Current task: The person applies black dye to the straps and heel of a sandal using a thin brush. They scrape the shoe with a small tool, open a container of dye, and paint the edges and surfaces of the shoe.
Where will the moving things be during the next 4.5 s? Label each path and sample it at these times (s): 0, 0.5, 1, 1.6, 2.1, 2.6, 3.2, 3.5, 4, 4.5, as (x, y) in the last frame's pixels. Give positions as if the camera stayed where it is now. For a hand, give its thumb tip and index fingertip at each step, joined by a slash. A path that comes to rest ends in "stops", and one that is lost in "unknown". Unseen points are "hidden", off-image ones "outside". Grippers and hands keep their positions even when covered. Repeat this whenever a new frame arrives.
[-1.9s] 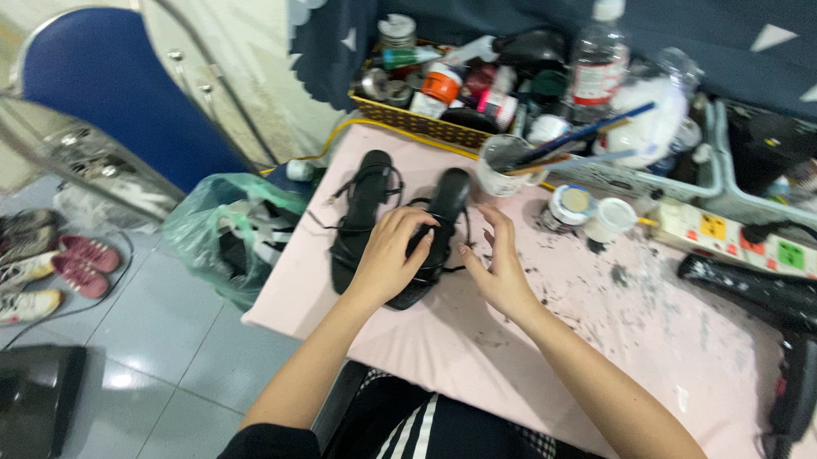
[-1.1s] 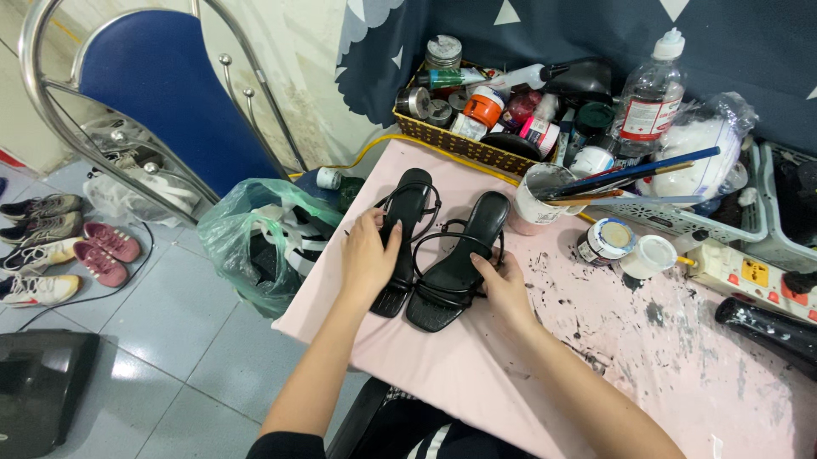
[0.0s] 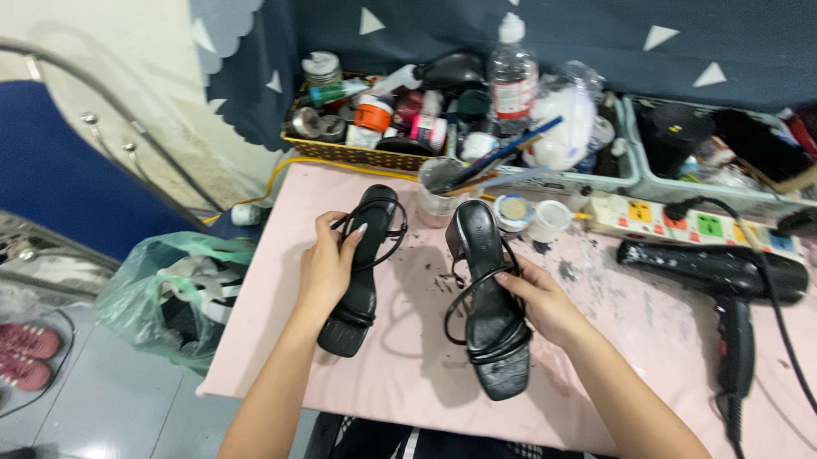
black strappy heeled sandal: (361, 265) (438, 294) (473, 300) (463, 289) (426, 295) (341, 270) (324, 269) stops
black strappy heeled sandal: (490, 300) (591, 326) (610, 328) (610, 321) (600, 319) (510, 308) (514, 311) (583, 329) (632, 329) (591, 264)
left hand: (358, 233)/(338, 217) (449, 257)/(435, 232) (477, 272)/(476, 253) (473, 267)/(480, 267) (410, 251)/(410, 234) (333, 232)/(317, 217) (420, 248)/(411, 229) (533, 278)/(530, 277) (565, 266)/(564, 264) (492, 242)/(507, 250)
right hand: (500, 278)/(487, 259) (607, 298)/(585, 279) (637, 296)/(602, 287) (621, 293)/(596, 288) (633, 298)/(588, 287) (536, 285)/(523, 260) (535, 280)/(513, 264) (601, 290)/(559, 308) (663, 299)/(603, 295) (658, 330)/(616, 309)

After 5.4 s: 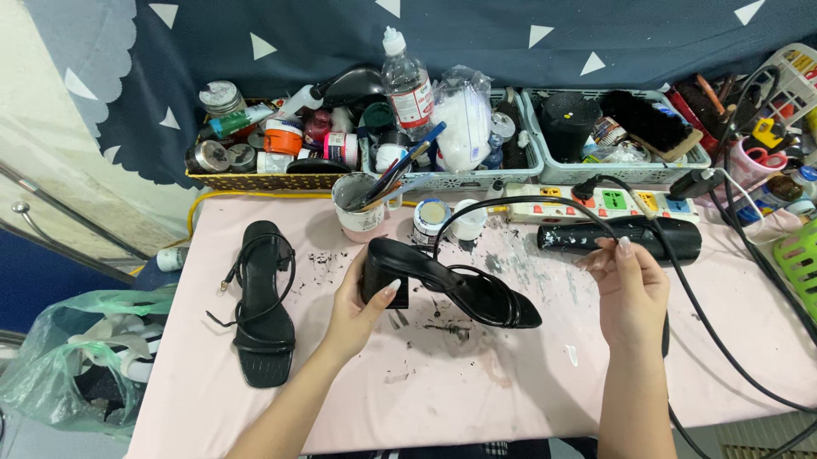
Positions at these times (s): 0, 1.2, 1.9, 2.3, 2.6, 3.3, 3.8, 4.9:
black strappy heeled sandal: (447, 283) (433, 271) (425, 275) (424, 278) (433, 285) (443, 290) stops
bunch of paintbrushes: (396, 172) (396, 172) (396, 172) (396, 172) (396, 172) (381, 168) (325, 141) (338, 133)
left hand: (391, 288)/(376, 246) (390, 298)/(354, 237) (291, 252)/(313, 250) (285, 254)/(312, 248) (299, 254)/(324, 250) (345, 285)/(347, 246) (360, 191)/(324, 153) (373, 169)/(308, 124)
right hand: (625, 248)/(606, 249) (454, 329)/(455, 317) (450, 313)/(458, 253) (447, 295)/(460, 250) (456, 308)/(470, 260) (365, 184)/(377, 159) (333, 168)/(337, 127) (456, 234)/(474, 183)

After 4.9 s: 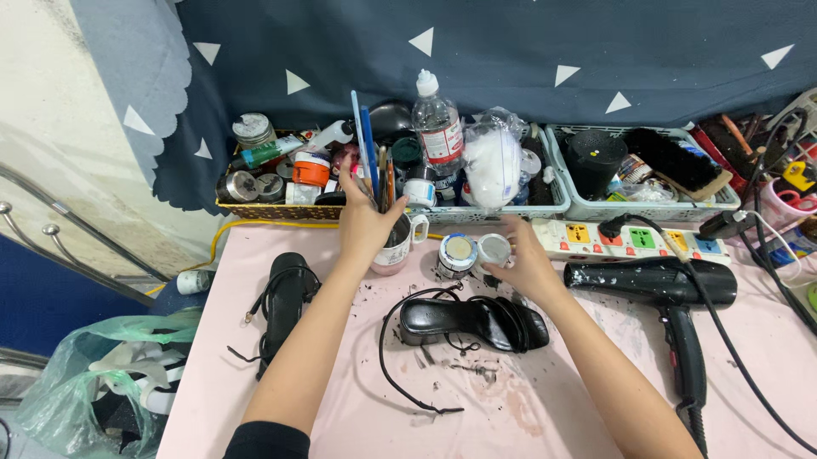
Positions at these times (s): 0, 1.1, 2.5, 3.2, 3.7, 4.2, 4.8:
small white plastic jar: (493, 252) (492, 252) (455, 247) (341, 241) (336, 245) stops
plastic bag of white cotton: (493, 161) (484, 113) stops
left hand: (406, 201)/(344, 156) (418, 214)/(397, 181) (462, 279)/(448, 224) (345, 262)/(324, 213) (416, 263)/(404, 235) (457, 289)/(443, 238) (454, 288)/(438, 241)
right hand: (484, 267)/(504, 216) (490, 157)/(513, 112) (454, 270)/(482, 203) (448, 269)/(460, 227) (457, 267)/(477, 230) (459, 207)/(458, 196) (422, 199)/(428, 177)

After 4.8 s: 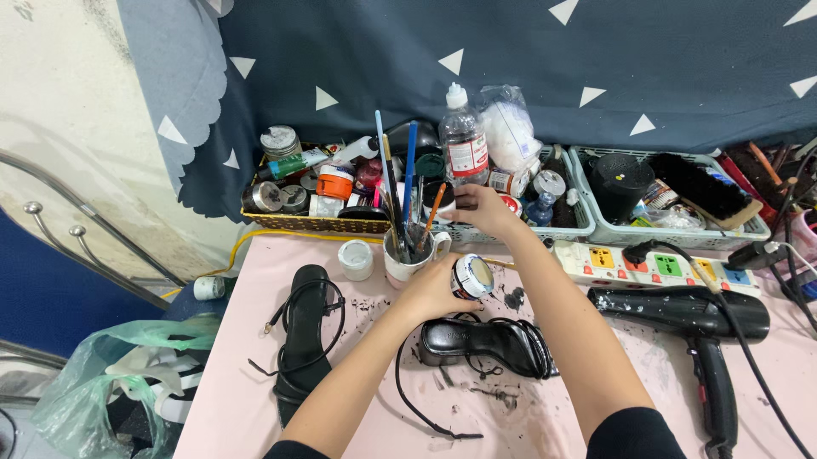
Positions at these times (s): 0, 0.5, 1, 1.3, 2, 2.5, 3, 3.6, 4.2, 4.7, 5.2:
jar of black dye: (466, 280) (470, 277) (504, 276) (511, 296) (510, 320) (523, 293) (495, 293) (486, 287) (482, 285) (493, 294) (491, 349)
white and blue jar lid: (476, 274) (480, 270) (520, 271) (531, 294) (534, 321) (534, 284) (504, 286) (496, 282) (491, 281) (506, 285) (527, 350)
left hand: (477, 307)/(461, 258) (486, 306)/(463, 251) (524, 306)/(502, 256) (529, 337)/(525, 276) (513, 359)/(522, 323) (539, 325)/(510, 280) (508, 325)/(498, 266) (498, 319)/(483, 262) (496, 315)/(471, 261) (502, 326)/(487, 273) (474, 364)/(502, 344)
right hand: (446, 215)/(452, 194) (481, 234)/(486, 234) (498, 269)/(514, 253) (510, 300)/(525, 273) (548, 341)/(521, 296) (630, 235)/(533, 231) (543, 210)/(548, 193) (508, 194)/(527, 173) (489, 262)/(506, 254) (493, 300)/(498, 267) (531, 390)/(503, 325)

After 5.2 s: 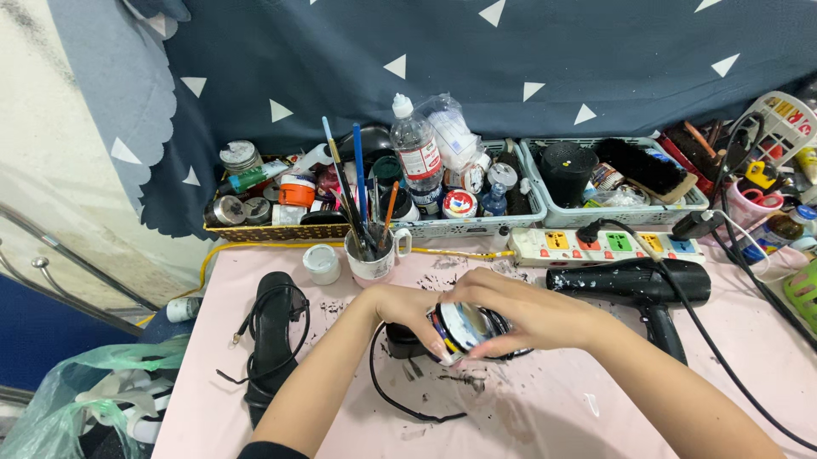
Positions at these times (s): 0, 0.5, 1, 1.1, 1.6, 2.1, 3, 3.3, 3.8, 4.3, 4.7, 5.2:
black strappy heeled sandal: (440, 342) (440, 342) (440, 342) (440, 342) (440, 342) (440, 342) (440, 342) (440, 342) (440, 342) (454, 325) (440, 324) (441, 329)
jar of black dye: (448, 334) (459, 326) (460, 312) (459, 314) (451, 334) (450, 302) (446, 270) stops
white and blue jar lid: (467, 325) (475, 320) (477, 307) (479, 311) (474, 321) (541, 267) (496, 279) (483, 273) (476, 279) stops
bunch of paintbrushes: (359, 198) (359, 198) (359, 198) (359, 198) (359, 198) (359, 198) (359, 198) (359, 198) (359, 198) (359, 198) (359, 198) (345, 185)
left hand: (434, 350)/(462, 330) (452, 354)/(457, 336) (460, 346)/(460, 323) (456, 344)/(458, 330) (440, 344)/(470, 338) (448, 352)/(479, 309) (446, 295)/(445, 251) (446, 297)/(442, 245) (422, 283)/(409, 245) (415, 357)/(404, 289) (406, 345)/(391, 291) (365, 218)/(328, 199)
right hand: (474, 363)/(446, 305) (490, 353)/(456, 280) (486, 340)/(464, 285) (487, 343)/(464, 290) (485, 336)/(480, 325) (524, 290)/(577, 269) (492, 299)/(509, 265) (488, 299)/(508, 261) (530, 284)/(521, 265) (520, 296)/(512, 294) (497, 301)/(498, 307) (382, 224)/(378, 208)

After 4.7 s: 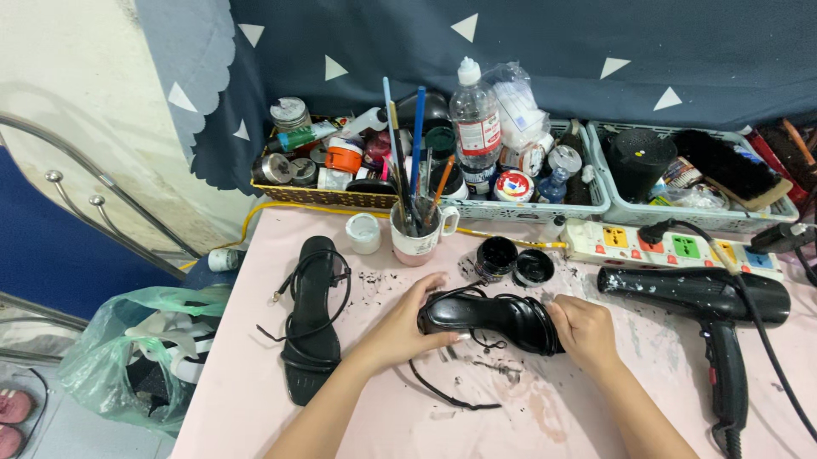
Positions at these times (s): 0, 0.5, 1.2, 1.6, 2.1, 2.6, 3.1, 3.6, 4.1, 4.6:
thin metal tool: hidden (430, 189) (444, 161) (439, 191) (475, 212) (488, 235) (485, 240) (493, 240) (514, 239) (487, 251)
left hand: (451, 335)/(440, 277) (420, 197)/(384, 173) (405, 198)/(394, 192) (411, 212)/(388, 181) (418, 221)/(390, 181) (420, 222)/(395, 185) (423, 217)/(396, 181) (421, 215)/(399, 180) stops
right hand: (551, 301)/(551, 307) (439, 206)/(437, 189) (438, 164)/(445, 163) (436, 189)/(448, 184) (471, 198)/(482, 203) (481, 233)/(488, 228) (491, 250)/(492, 243) (496, 250)/(500, 244) (527, 218)/(528, 230) (478, 250)/(486, 250)

